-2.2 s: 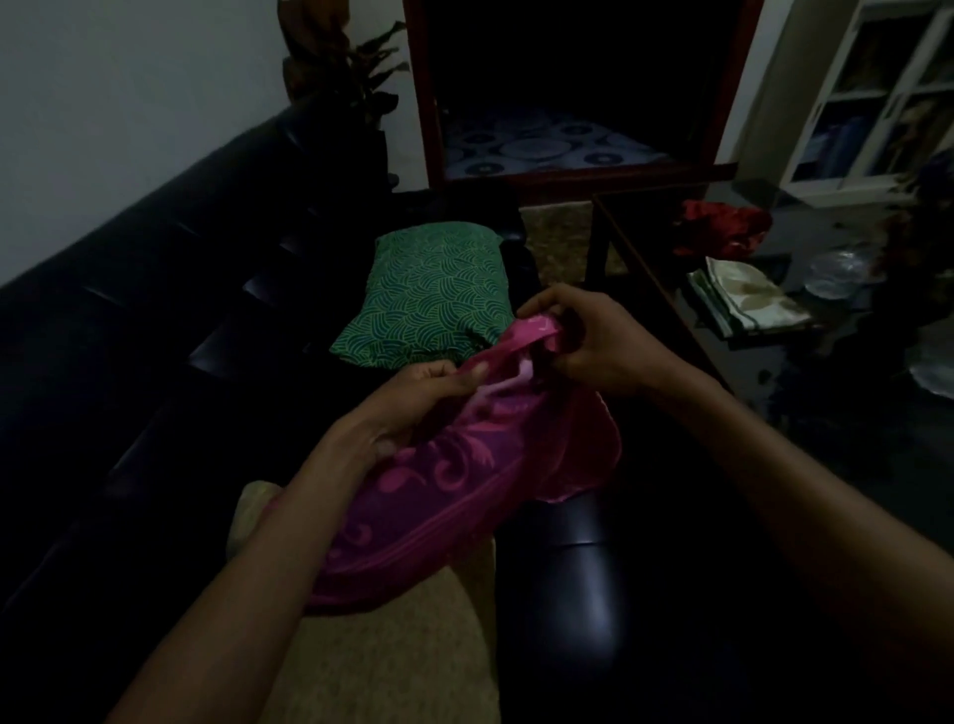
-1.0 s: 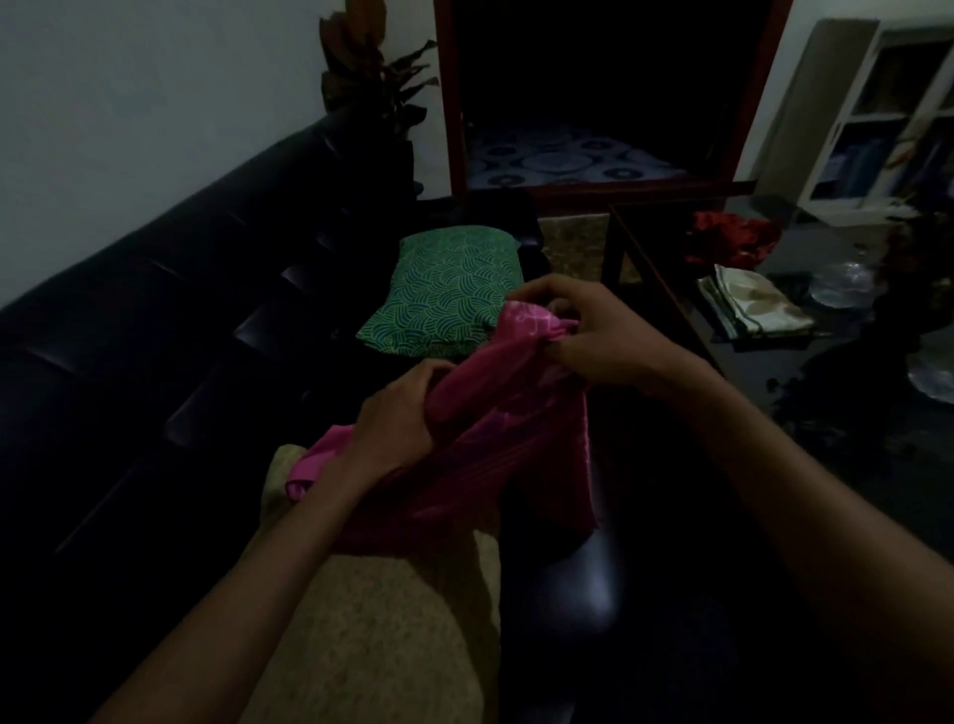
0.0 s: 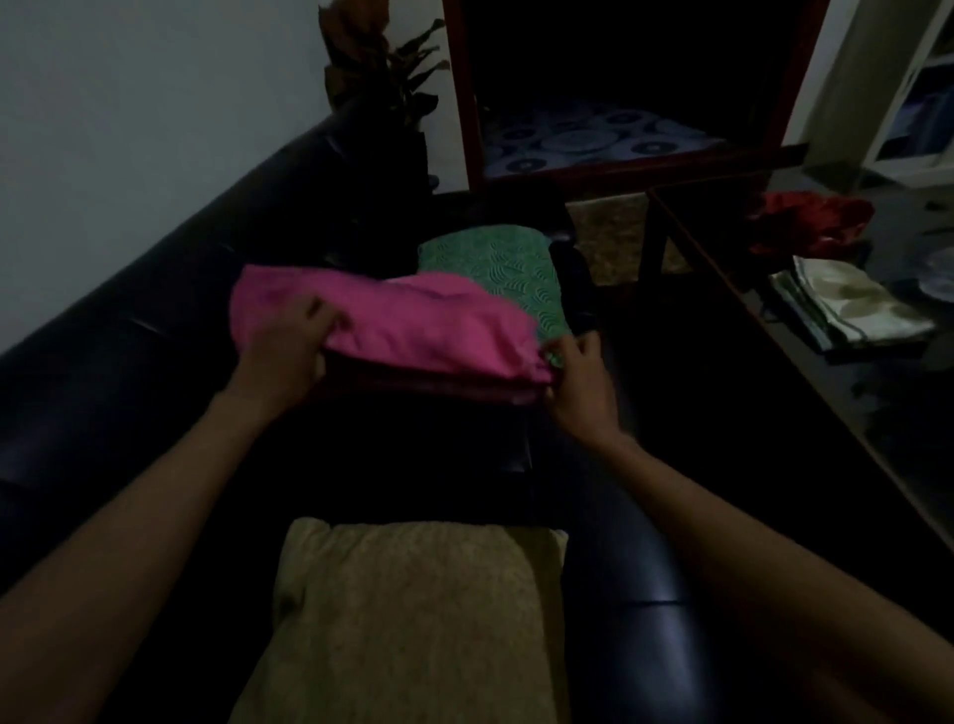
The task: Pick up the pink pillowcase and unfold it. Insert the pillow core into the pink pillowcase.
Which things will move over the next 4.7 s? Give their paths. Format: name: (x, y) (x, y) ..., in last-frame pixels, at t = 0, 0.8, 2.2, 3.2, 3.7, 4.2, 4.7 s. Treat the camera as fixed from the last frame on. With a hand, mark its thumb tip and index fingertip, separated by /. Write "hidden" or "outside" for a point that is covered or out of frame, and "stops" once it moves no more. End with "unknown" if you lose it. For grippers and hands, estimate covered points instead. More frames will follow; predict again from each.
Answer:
pink patterned pillowcase: (402, 328) (456, 433) (524, 505) (646, 588) (582, 540) (594, 549) (586, 544)
tan floral pillow core: (414, 627) (414, 627) outside outside outside outside outside
left hand: (299, 363)/(332, 323) (388, 469)/(401, 455) (390, 509)/(379, 502) (422, 508)/(442, 450) (403, 501)/(422, 454) (427, 507)/(446, 481) (407, 503)/(406, 496)
right hand: (547, 384)/(550, 357) (572, 561)/(580, 545) (593, 671)/(590, 634) (471, 615)/(494, 552) (499, 678)/(493, 583) (474, 616)/(506, 526) (446, 617)/(466, 552)

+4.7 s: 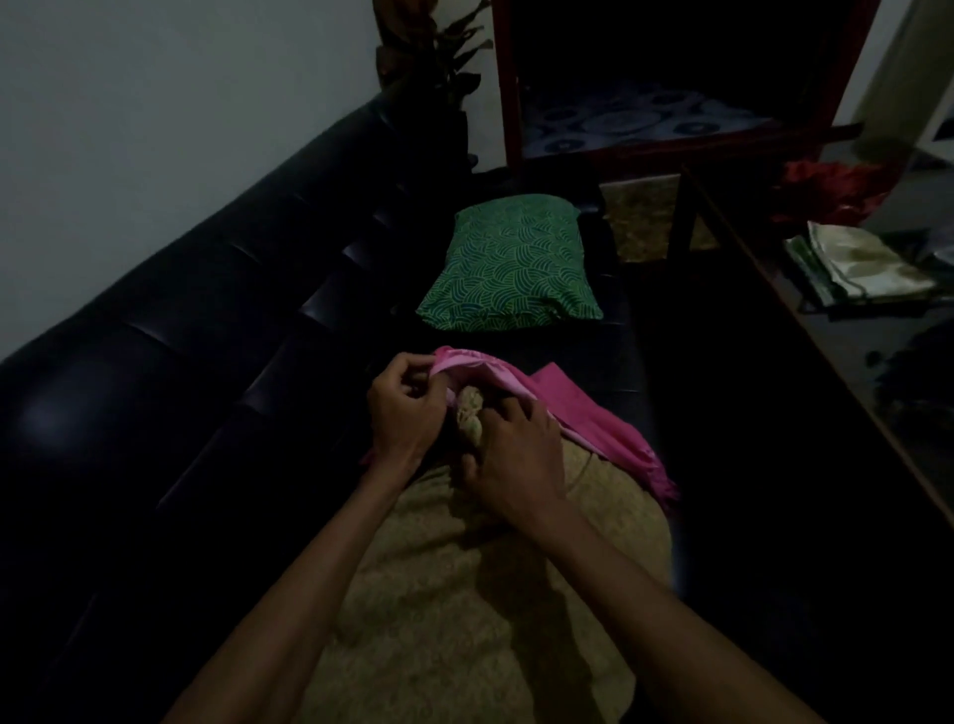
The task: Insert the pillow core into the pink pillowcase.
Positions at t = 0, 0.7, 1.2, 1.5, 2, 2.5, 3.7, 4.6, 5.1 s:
pink patterned pillowcase: (574, 411) (564, 396) (485, 405) (488, 406) (523, 429) (516, 441) (503, 434) (499, 456) (509, 523)
tan floral pillow core: (480, 582) (485, 583) (469, 599) (460, 656) stops
left hand: (439, 372)/(439, 368) (445, 381)/(449, 381) (471, 438)/(465, 440) (475, 436)/(467, 440) (420, 460)/(414, 469) (425, 368)/(415, 387) (390, 348)/(382, 347) (405, 320)/(399, 354) (368, 540)/(375, 497)
right hand: (464, 454)/(481, 417) (489, 437)/(516, 406) (503, 366)/(523, 369) (495, 369)/(503, 382) (500, 479)/(502, 486) (467, 517)/(468, 522) (483, 521)/(496, 534) (544, 484)/(530, 485) (570, 597)/(566, 605)

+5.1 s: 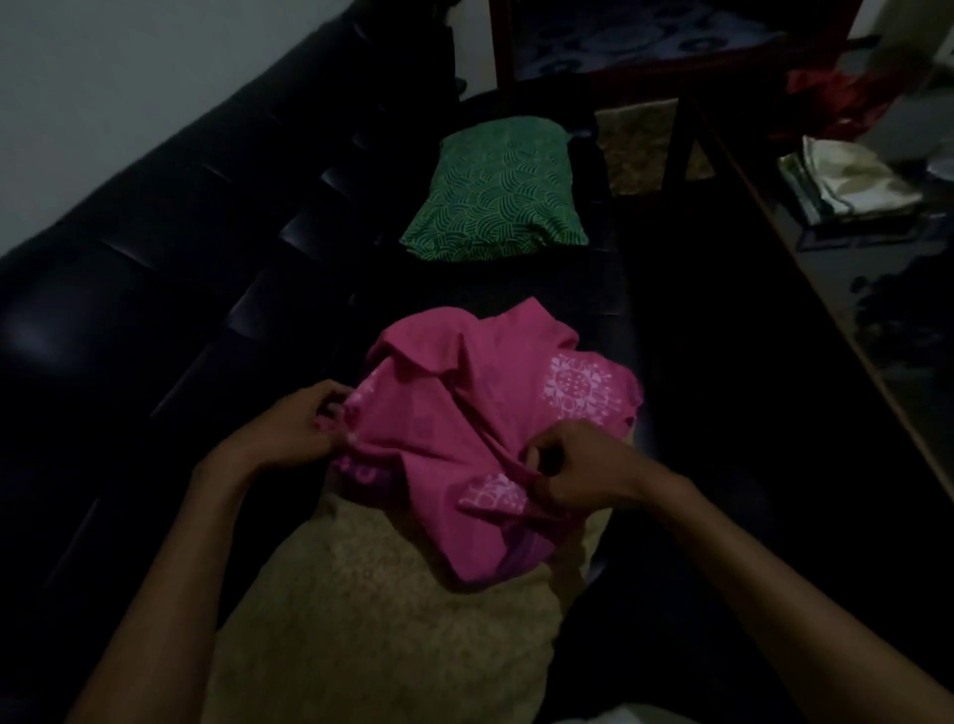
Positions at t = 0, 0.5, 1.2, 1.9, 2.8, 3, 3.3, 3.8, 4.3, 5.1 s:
pink patterned pillowcase: (484, 425) (493, 388) (684, 95) (517, 212) (720, 211) (629, 318) (615, 312) (615, 396) (614, 369) (600, 355)
tan floral pillow core: (400, 612) (418, 595) (501, 413) (546, 438) (491, 448) (469, 481) (467, 516) (417, 553) (450, 528) (476, 478)
left hand: (353, 445)/(358, 408) (576, 524)/(547, 412) (558, 239)/(517, 158) (578, 314)/(534, 221) (452, 307)/(452, 308) (437, 382)/(424, 384) (426, 385)/(409, 383) (393, 432)/(383, 431) (401, 422)/(399, 422) (481, 307)/(486, 305)
right hand: (539, 485)/(534, 491) (595, 420)/(598, 441) (546, 54)/(625, 25) (595, 199)/(597, 190) (548, 276)/(545, 248) (535, 398)/(529, 388) (534, 397)/(565, 364) (507, 519)/(518, 505) (545, 409)/(567, 443) (511, 387)/(516, 373)

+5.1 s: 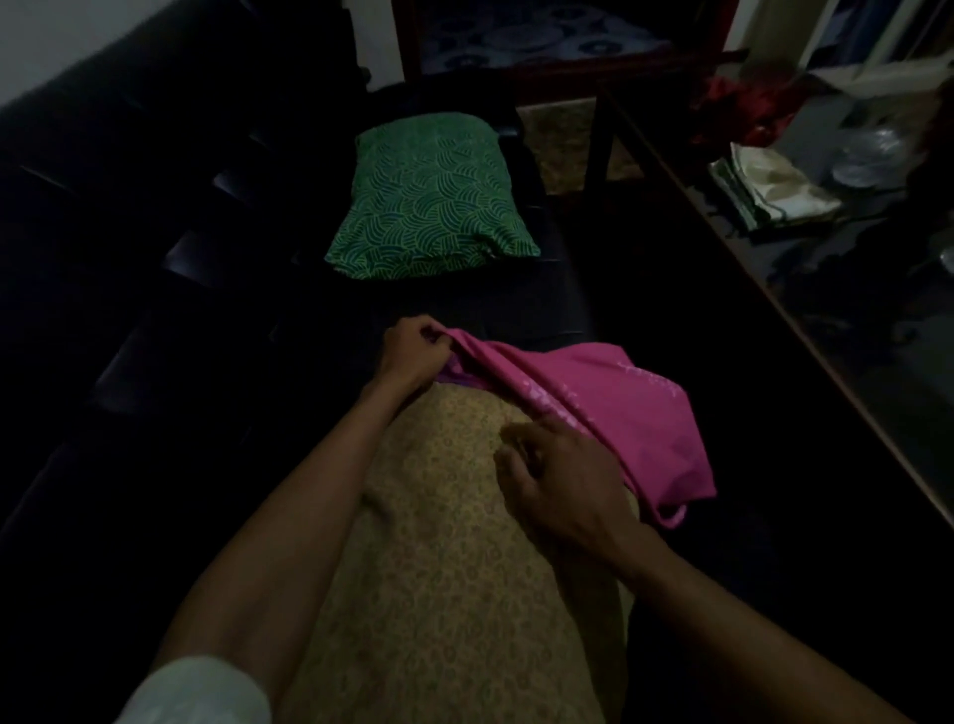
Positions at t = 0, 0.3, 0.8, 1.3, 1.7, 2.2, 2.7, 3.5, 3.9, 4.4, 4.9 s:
pink patterned pillowcase: (611, 403) (567, 373) (582, 376) (602, 366) (598, 344) (605, 358) (614, 376) (653, 420) (637, 433) (619, 434) (530, 371)
tan floral pillow core: (470, 560) (469, 548) (490, 526) (502, 519) (506, 518) (508, 529) (503, 562) (493, 608) (469, 649) (443, 624) (449, 611)
left hand: (446, 341)/(451, 339) (440, 342)/(437, 340) (484, 388)/(499, 387) (512, 409)/(515, 405) (516, 401)/(523, 394) (528, 406)/(542, 392) (604, 453)/(583, 419) (536, 450)/(551, 431) (479, 475)/(481, 453) (392, 406)/(401, 396) (321, 418)/(340, 369)
right hand: (507, 447)/(505, 426) (598, 388)/(591, 372) (588, 354)/(617, 337) (656, 323)/(663, 309) (571, 402)/(576, 398) (592, 405)/(609, 380) (615, 427)/(615, 415) (610, 507)/(610, 479) (590, 505)/(588, 489) (518, 513)/(582, 480) (567, 424)/(573, 400)

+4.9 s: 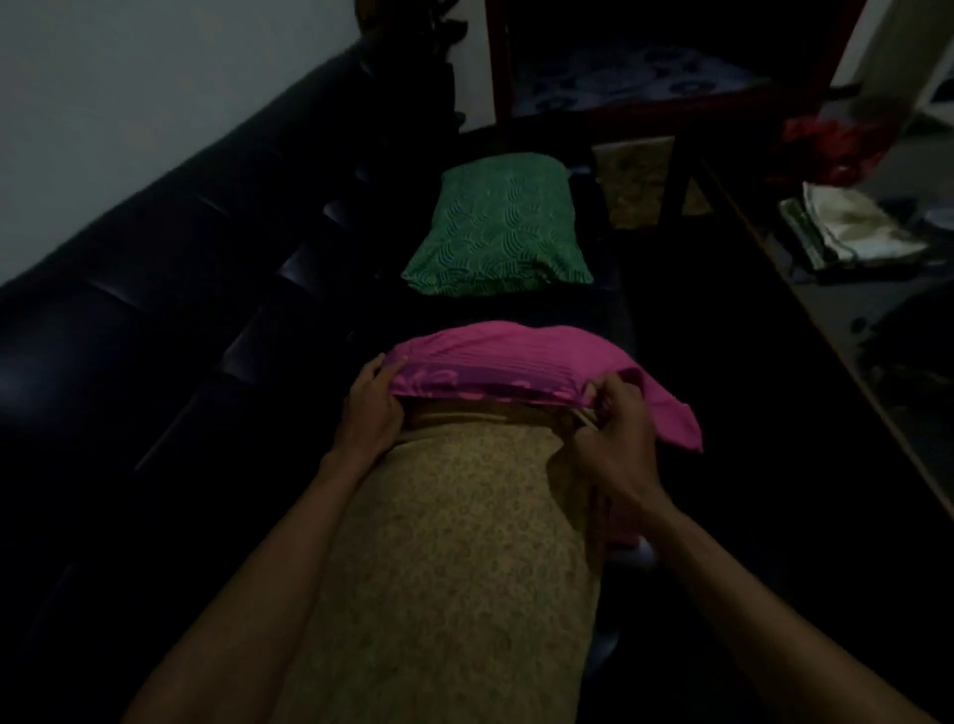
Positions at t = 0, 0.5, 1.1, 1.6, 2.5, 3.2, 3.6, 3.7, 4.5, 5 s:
pink patterned pillowcase: (537, 370) (584, 332) (584, 332) (584, 332) (584, 332) (583, 378) (580, 394) (583, 379) (601, 390) (604, 400)
tan floral pillow core: (455, 567) (498, 532) (524, 542) (669, 633) (672, 596) (662, 587) (678, 611) (677, 600) (684, 621) (685, 619)
left hand: (377, 402)/(398, 365) (438, 409)/(441, 391) (459, 389)/(446, 402) (580, 544)/(539, 558) (610, 527)/(603, 503) (475, 417)/(471, 412) (538, 467)/(534, 471) (536, 442)/(535, 447) (564, 479)/(576, 452) (514, 429)/(514, 455)
right hand: (574, 425)/(580, 404) (603, 429)/(633, 392) (626, 392)/(622, 388) (667, 462)/(675, 441) (563, 473)/(586, 449) (647, 453)/(637, 439) (642, 435)/(647, 421) (605, 448)/(625, 402) (587, 404)/(608, 371) (604, 430)/(604, 403)

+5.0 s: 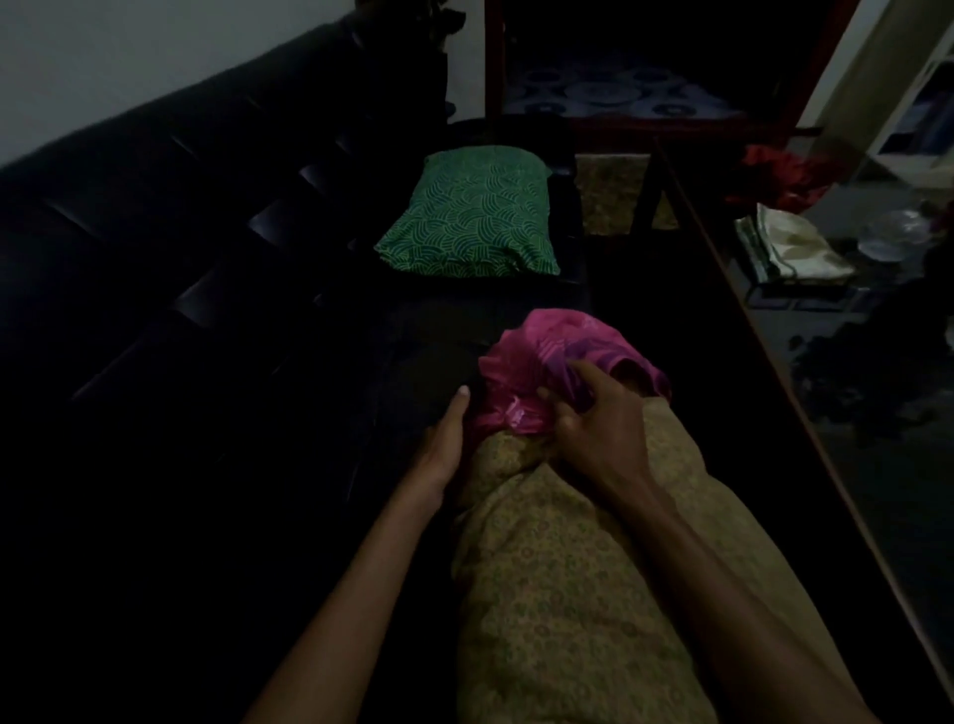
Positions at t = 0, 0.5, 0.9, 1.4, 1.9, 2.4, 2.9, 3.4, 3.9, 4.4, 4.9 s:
pink patterned pillowcase: (552, 366) (540, 344) (542, 359) (500, 348) (499, 377) (540, 376) (515, 389) (504, 384) (499, 393) (482, 409) (487, 417)
tan floral pillow core: (604, 567) (595, 540) (593, 560) (578, 564) (584, 572) (594, 594) stops
left hand: (467, 389)/(465, 419) (450, 280)/(440, 272) (453, 362)/(440, 357) (429, 435)/(428, 432) (437, 466)/(407, 451) (488, 439)/(482, 414) (439, 413)/(451, 428) (428, 337)/(431, 334) (471, 465)/(445, 446) (452, 488)/(449, 500) (439, 495)/(445, 512)
right hand: (548, 392)/(551, 367) (544, 369)/(553, 381) (528, 389)/(539, 410) (532, 387)/(528, 349) (533, 423)/(525, 410) (568, 423)/(569, 414) (544, 445)/(531, 438) (531, 476)/(538, 463) (510, 466)/(519, 462) (507, 431)/(492, 427) (535, 445)/(509, 428)

